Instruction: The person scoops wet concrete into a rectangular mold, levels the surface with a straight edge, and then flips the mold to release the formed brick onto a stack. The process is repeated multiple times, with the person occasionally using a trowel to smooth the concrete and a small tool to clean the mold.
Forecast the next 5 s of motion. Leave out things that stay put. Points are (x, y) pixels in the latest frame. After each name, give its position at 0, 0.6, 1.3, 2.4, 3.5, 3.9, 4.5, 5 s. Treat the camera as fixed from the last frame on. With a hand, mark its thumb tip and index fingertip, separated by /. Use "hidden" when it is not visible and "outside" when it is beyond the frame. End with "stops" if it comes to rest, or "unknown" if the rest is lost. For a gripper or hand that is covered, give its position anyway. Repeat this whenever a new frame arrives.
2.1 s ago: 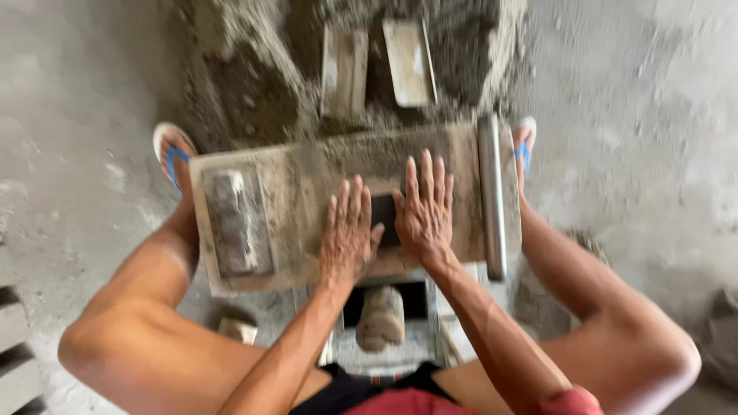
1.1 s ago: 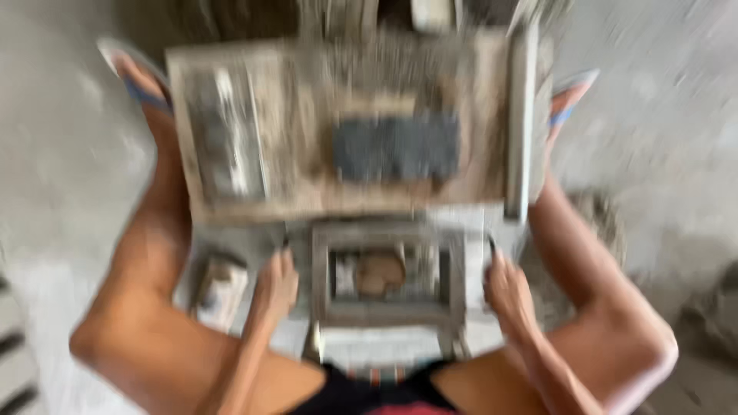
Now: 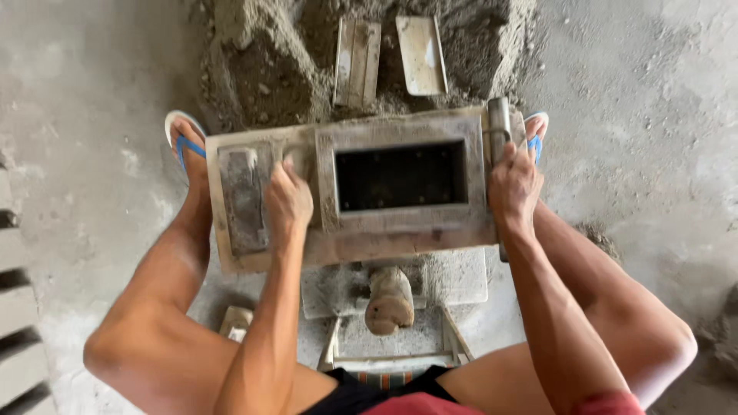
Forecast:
narrow ridged metal scoop plate: (357, 62) (357, 62) outside (328, 78) (380, 59) (362, 82) (384, 82) (318, 66)
wide metal scoop plate: (421, 55) (421, 55) outside (406, 87) (485, 37) (420, 112) (435, 142) (394, 107)
left hand: (286, 169)/(300, 179) (338, 71)/(327, 71) outside (324, 78)/(321, 72) (364, 109)/(359, 84) (346, 119)/(345, 107) (358, 112)/(374, 97) (316, 65)/(307, 61)
right hand: (513, 148)/(502, 175) (450, 40)/(467, 39) outside (397, 88)/(401, 96) (489, 78)/(480, 82) (452, 120)/(449, 141) (480, 118)/(477, 118) (392, 96)/(396, 89)

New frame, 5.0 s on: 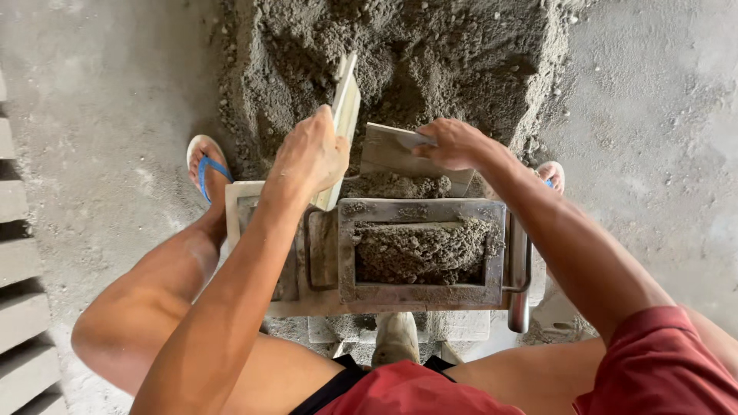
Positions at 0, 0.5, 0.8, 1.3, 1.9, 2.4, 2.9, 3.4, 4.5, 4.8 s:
narrow ridged metal scoop plate: (340, 127) (325, 151) (370, 163) (375, 172) (403, 178) (374, 168) (338, 130) (333, 108) (434, 208) (434, 210)
wide metal scoop plate: (413, 159) (410, 155) (405, 203) (479, 184) (490, 178) (480, 143) (405, 166) (410, 148) (424, 299) (422, 255)
left hand: (342, 151)/(332, 138) (329, 229)/(316, 212) (353, 269)/(353, 243) (356, 284)/(362, 253) (362, 242)/(391, 229) (333, 201)/(361, 201) (321, 132)/(323, 125) (328, 122)/(323, 113) (413, 279)/(430, 270) (402, 275)/(433, 265)
right hand: (414, 160)/(418, 148) (410, 189)/(417, 178) (450, 266)/(425, 266) (524, 315)/(502, 279) (556, 277)/(542, 268) (527, 163)/(506, 171) (417, 145)/(419, 148) (421, 135)/(426, 146) (484, 343)/(462, 344) (479, 307)/(462, 304)

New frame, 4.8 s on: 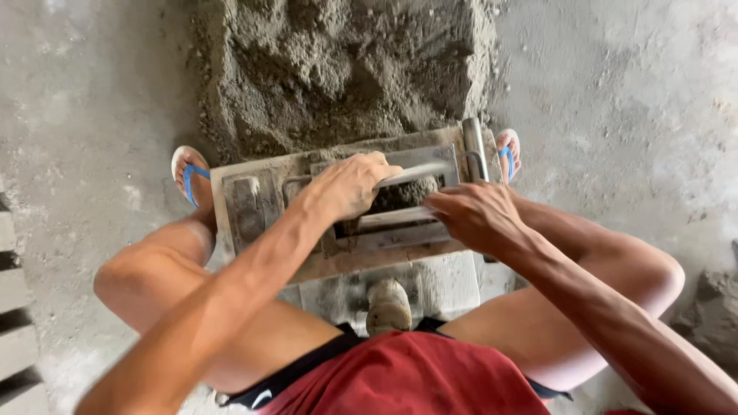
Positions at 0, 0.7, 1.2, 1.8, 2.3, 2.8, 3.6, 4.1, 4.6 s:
narrow ridged metal scoop plate: (406, 175) (335, 164) (303, 164) (323, 105) (338, 90) stops
wide metal scoop plate: (401, 218) (447, 156) (512, 174) (411, 77) (371, 68) stops
light wooden press block with dark handle: hidden hidden hidden hidden hidden (205, 385) (155, 350) (349, 189) (409, 184)
shiny steel pipe: (480, 187) (480, 187) (480, 187) (480, 187) (480, 187) (480, 187) (480, 187) (480, 187) (507, 230)
left hand: (372, 195)/(399, 186) (350, 218)/(333, 202) (295, 194)/(296, 167) (319, 79)/(303, 83) (297, 180)/(301, 189) (145, 259)/(153, 266) (155, 364)/(143, 342) (399, 203)/(364, 171) (460, 206)/(440, 175)
right hand: (443, 212)/(429, 214) (487, 205)/(463, 175) (536, 186)/(550, 209) (438, 66)/(457, 60) (488, 179)/(484, 172) (156, 207)/(208, 230) (41, 304)/(92, 316) (499, 239)/(505, 208) (507, 247)/(535, 221)

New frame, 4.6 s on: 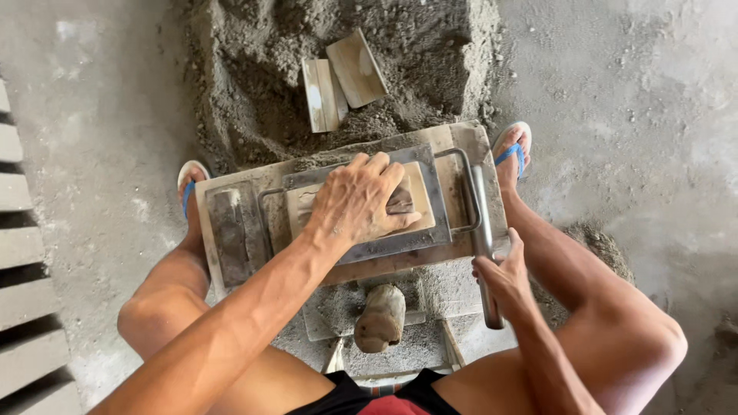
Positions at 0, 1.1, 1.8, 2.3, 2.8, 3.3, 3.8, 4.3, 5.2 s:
light wooden press block with dark handle: (361, 205) (342, 219) (325, 223) (332, 225) (337, 222) (350, 227) (339, 231) outside outside
shiny steel pipe: (484, 246) (443, 166) (388, 247) (394, 217) (400, 208) (472, 245) (445, 218) (445, 218) (445, 208)
left hand: (413, 229)/(391, 195) (324, 270)/(309, 196) (321, 270)/(306, 202) (321, 272)/(306, 203) (328, 269)/(311, 199) (381, 252)/(363, 203) (369, 245)/(349, 209) (88, 350)/(34, 339) (321, 199)/(308, 162)
right hand: (481, 266)/(517, 234) (392, 241)/(404, 236) (358, 232)/(358, 262) (362, 239)/(364, 252) (373, 260)/(360, 270) (464, 219)/(463, 229) (417, 242)/(400, 201) (73, 346)/(29, 330) (392, 228)/(395, 199)

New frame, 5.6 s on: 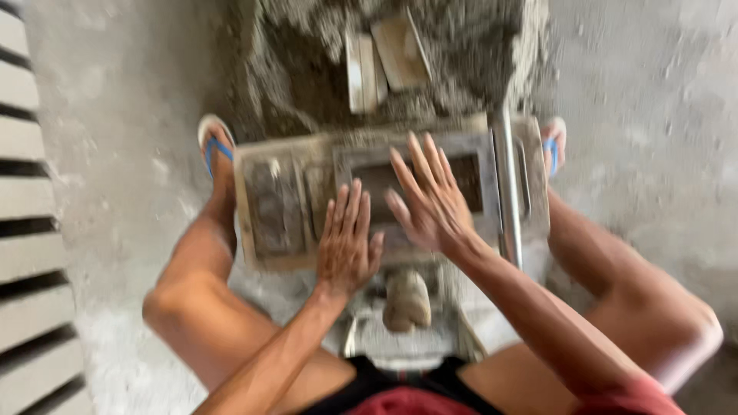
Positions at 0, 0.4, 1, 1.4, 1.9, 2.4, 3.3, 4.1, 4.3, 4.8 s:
long flat metal scraper plate: hidden hidden (692, 392) (566, 366) (682, 403) outside (447, 192) (496, 171) (486, 150) (452, 198)
left hand: (386, 239)/(374, 197) (634, 190)/(627, 146) (737, 388)/(700, 368) (732, 395)/(700, 372) outside (688, 188)/(681, 163) (288, 194)/(296, 155) (375, 190)/(372, 157) (373, 189)/(370, 155) (350, 195)/(355, 158)
right hand: (394, 204)/(399, 162) outside (671, 407)/(671, 412) (558, 374)/(548, 379) (666, 410)/(670, 412) outside (451, 215)/(477, 190) (504, 186)/(531, 149) (498, 161)/(508, 147) (453, 210)/(474, 212)

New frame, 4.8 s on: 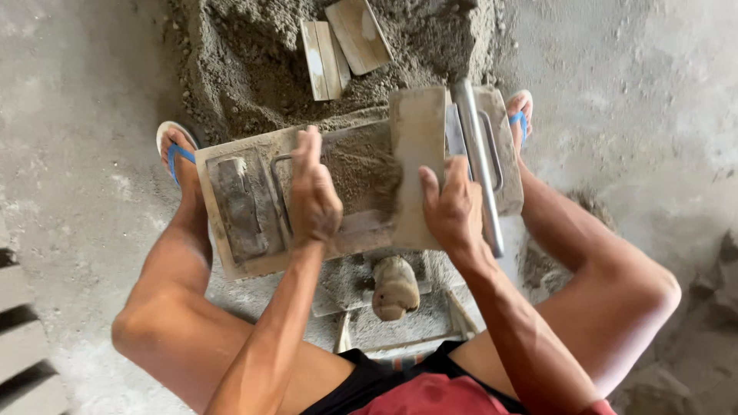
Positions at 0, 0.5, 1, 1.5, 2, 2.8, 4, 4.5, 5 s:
long flat metal scraper plate: (420, 167) (444, 167) (486, 137) (388, 187) (562, 151) (730, 354) hidden hidden hidden
dark gray press lid with handle: (243, 205) (243, 205) (243, 205) (243, 205) (243, 205) hidden (241, 202) (306, 185) (385, 173)
left hand: (314, 180)/(314, 140) (346, 171)/(341, 139) (344, 172)/(340, 138) (344, 176)/(330, 143) (570, 111)/(590, 74) outside (256, 195)/(223, 216) (325, 202)/(291, 180) (416, 195)/(396, 161)
right hand: (422, 180)/(443, 179) (451, 182)/(480, 150) (477, 154)/(489, 143) (400, 205)/(406, 189) (581, 179)/(579, 173) (722, 373)/outside (366, 201)/(360, 172) (504, 177)/(500, 179) (510, 173)/(502, 172)

